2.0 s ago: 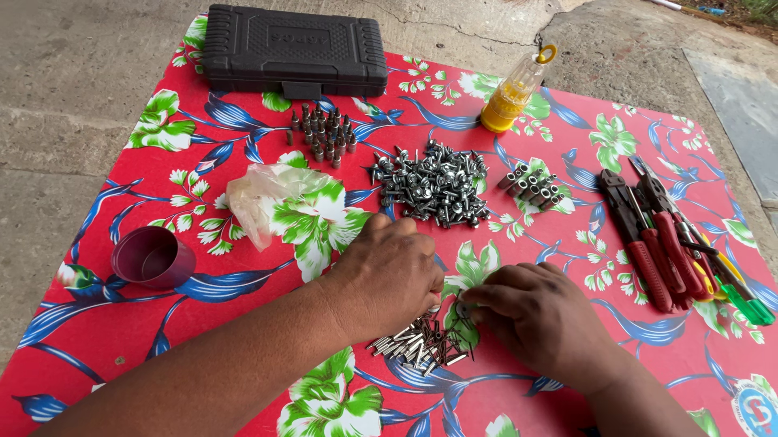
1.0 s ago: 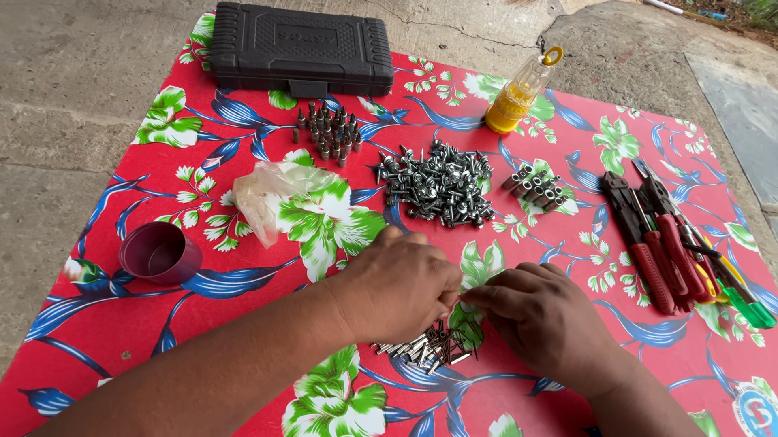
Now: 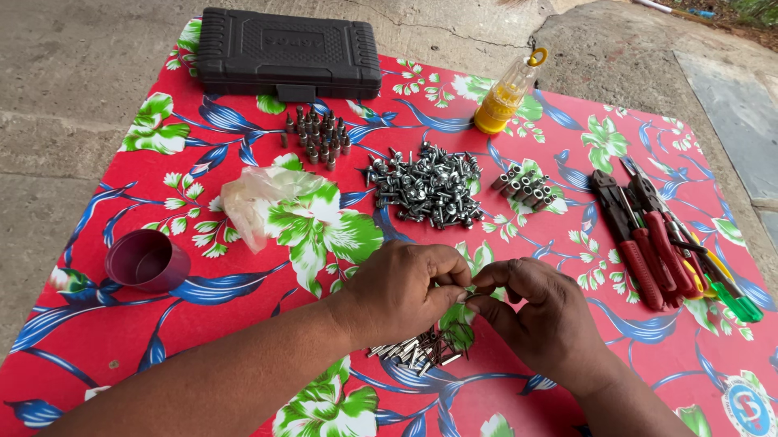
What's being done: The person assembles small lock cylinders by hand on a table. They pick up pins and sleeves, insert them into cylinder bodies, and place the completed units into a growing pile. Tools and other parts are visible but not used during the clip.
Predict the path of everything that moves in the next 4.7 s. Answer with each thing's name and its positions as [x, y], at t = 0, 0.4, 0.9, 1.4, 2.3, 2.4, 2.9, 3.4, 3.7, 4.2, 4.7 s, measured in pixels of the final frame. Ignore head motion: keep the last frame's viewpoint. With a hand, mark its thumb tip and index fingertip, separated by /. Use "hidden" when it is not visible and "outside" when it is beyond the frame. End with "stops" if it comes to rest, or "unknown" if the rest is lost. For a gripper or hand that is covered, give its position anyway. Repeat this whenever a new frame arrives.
small round silver washer: [463, 296] [479, 296] [536, 301] [575, 304] [569, 304] stops
left hand: [461, 293]/[457, 288] [466, 302]/[461, 287] [445, 276]/[443, 259] [444, 273]/[444, 264] [431, 260]/[433, 247] [433, 262]/[435, 251] [414, 351]/[415, 342] [431, 340]/[426, 333] [465, 311]/[452, 303] [471, 306]/[469, 299] [442, 282]/[444, 276]
right hand: [471, 306]/[479, 285] [473, 311]/[482, 291] [586, 283]/[585, 278] [583, 295]/[588, 299] [443, 357]/[427, 334] [443, 358]/[434, 339] [484, 331]/[482, 318] [475, 342]/[467, 325] [465, 331]/[478, 316] [482, 306]/[487, 294] [580, 298]/[574, 290]

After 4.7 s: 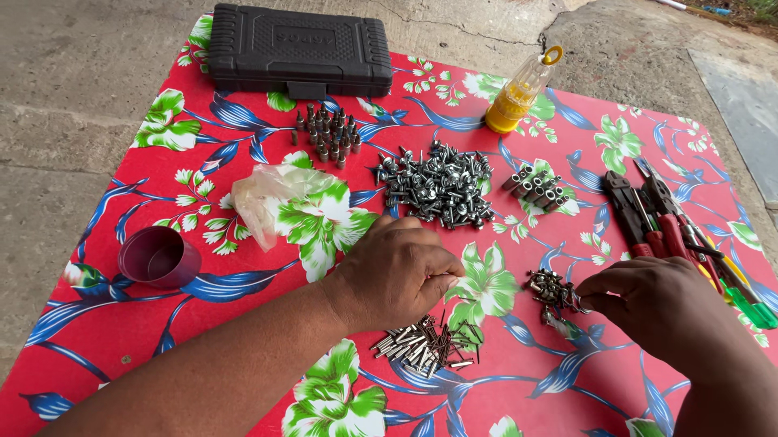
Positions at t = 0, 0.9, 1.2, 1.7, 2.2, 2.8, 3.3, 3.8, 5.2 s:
left hand: [452, 283]/[454, 277] [447, 285]/[452, 279] [447, 285]/[452, 279] [448, 283]/[452, 277] [446, 286]/[452, 280] [453, 263]/[449, 262] [430, 220]/[438, 226] [444, 267]/[441, 262] [459, 290]/[463, 286]
right hand: [591, 302]/[585, 293] [460, 354]/[455, 335] [469, 354]/[464, 338] [464, 343]/[459, 331] [488, 335]/[481, 320] [569, 306]/[571, 296] [441, 420]/[416, 357] [446, 354]/[428, 325] [477, 319]/[489, 302]

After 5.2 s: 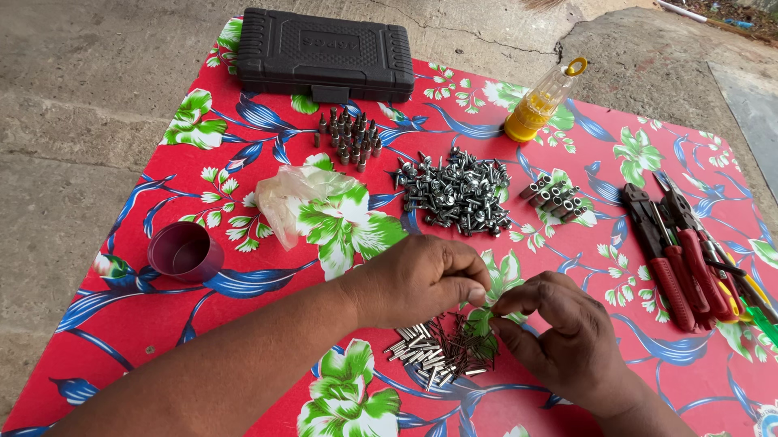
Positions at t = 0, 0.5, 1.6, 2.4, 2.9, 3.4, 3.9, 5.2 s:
left hand: [480, 294]/[483, 290] [500, 308]/[491, 305] [396, 284]/[390, 284] [409, 292]/[408, 292] [409, 291]/[405, 291] [407, 294]/[405, 291] [413, 297]/[408, 295] [425, 313]/[419, 294]
right hand: [496, 325]/[509, 307] [503, 313]/[512, 300] [596, 322]/[590, 312] [581, 303]/[583, 288] [577, 312]/[570, 297] [556, 321]/[554, 302] [548, 325]/[544, 303] [538, 336]/[536, 317]

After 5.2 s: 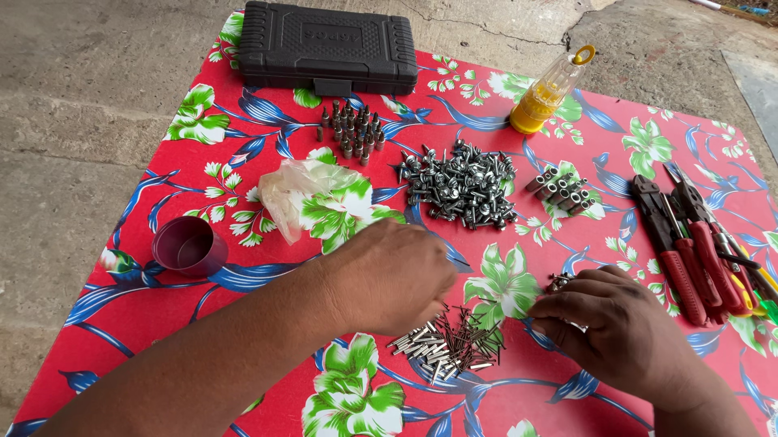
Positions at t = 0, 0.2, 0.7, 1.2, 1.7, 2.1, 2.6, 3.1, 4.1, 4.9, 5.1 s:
left hand: [427, 308]/[421, 289] [499, 319]/[492, 308] [512, 336]/[510, 325] [461, 319]/[474, 308] [440, 355]/[494, 261] [423, 337]/[466, 229] [431, 319]/[477, 214] [454, 333]/[484, 219] [430, 368]/[493, 243] [467, 272]/[457, 223] [469, 265]/[460, 223]
right hand: [543, 330]/[540, 311] [511, 338]/[525, 316] [537, 331]/[545, 316] [608, 313]/[605, 310] [593, 309]/[590, 301] [588, 308]/[585, 302] [582, 312]/[575, 299] [583, 313]/[574, 301] [567, 311]/[565, 300] [456, 385]/[452, 331] [451, 373]/[452, 319]

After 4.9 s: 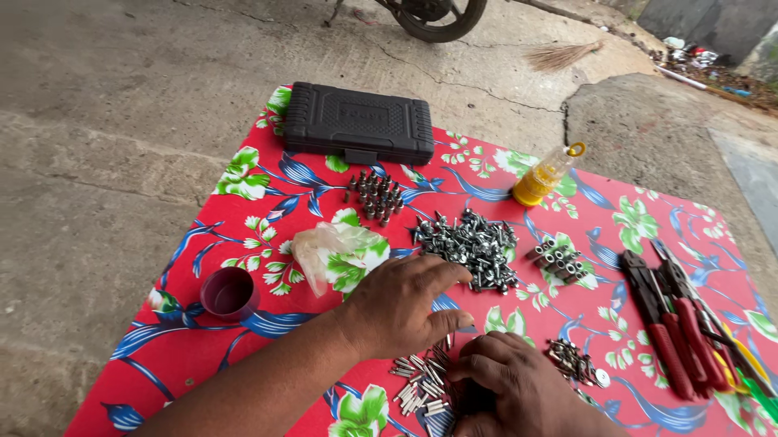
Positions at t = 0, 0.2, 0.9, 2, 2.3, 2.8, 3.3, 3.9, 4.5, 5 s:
left hand: [473, 324]/[465, 277] [475, 318]/[467, 277] [415, 324]/[422, 309] [410, 339]/[412, 324] [402, 347]/[396, 340] [384, 341]/[379, 339] [395, 369]/[390, 359] [377, 376]/[377, 364] [368, 358]/[372, 345] [379, 391]/[396, 325]
right hand: [461, 433]/[458, 379] [457, 421]/[459, 367] [493, 332]/[479, 304] [458, 352]/[456, 328] [468, 349]/[462, 329] stops

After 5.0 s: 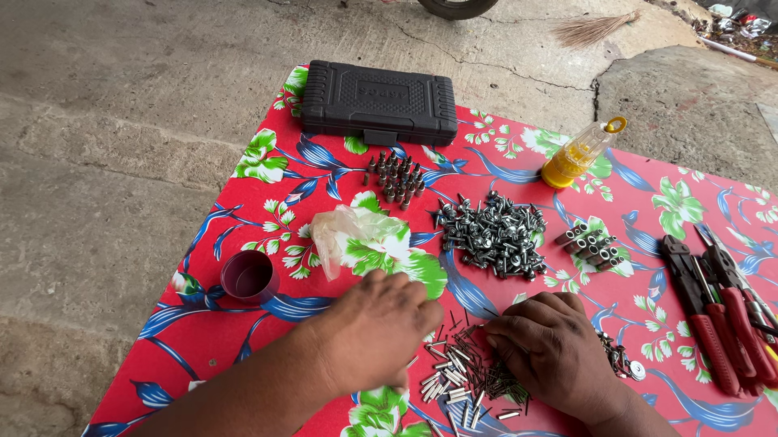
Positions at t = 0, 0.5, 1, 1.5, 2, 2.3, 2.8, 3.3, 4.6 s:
left hand: [399, 382]/[418, 316] [407, 353]/[411, 335] [403, 341]/[402, 336] [395, 355]/[390, 355] [414, 370]/[403, 373] [403, 363]/[401, 359] [465, 354]/[450, 357] [431, 349]/[420, 330] [403, 340]/[397, 333]

